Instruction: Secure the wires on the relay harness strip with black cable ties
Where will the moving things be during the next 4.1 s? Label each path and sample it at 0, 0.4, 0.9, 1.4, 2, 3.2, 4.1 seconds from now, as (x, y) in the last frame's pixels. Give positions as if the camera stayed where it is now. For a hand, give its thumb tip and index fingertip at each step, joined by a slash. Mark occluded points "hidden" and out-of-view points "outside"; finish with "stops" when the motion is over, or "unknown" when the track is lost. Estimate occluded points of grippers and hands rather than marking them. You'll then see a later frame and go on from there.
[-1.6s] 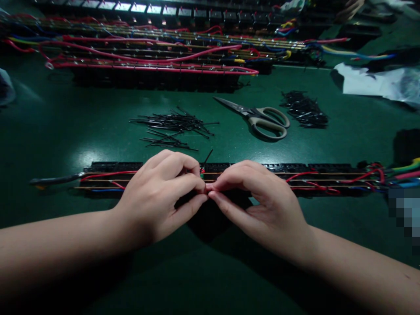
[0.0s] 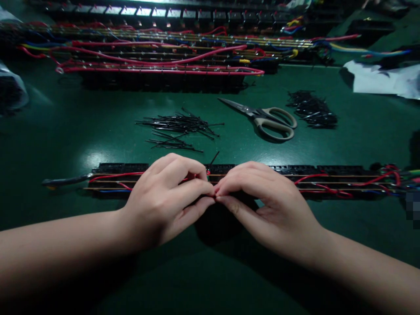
left hand: (209, 193)/(209, 191) (208, 190)/(208, 192) (206, 188)/(206, 194) (207, 192)/(210, 193) (205, 199)/(206, 205) (208, 207)/(211, 208) (208, 208)/(211, 208)
right hand: (220, 193)/(218, 198) (220, 194)/(216, 197) (221, 192)/(219, 198) (219, 195)/(218, 202) (211, 201)/(206, 184) (214, 196)/(208, 187) (216, 197)/(210, 190)

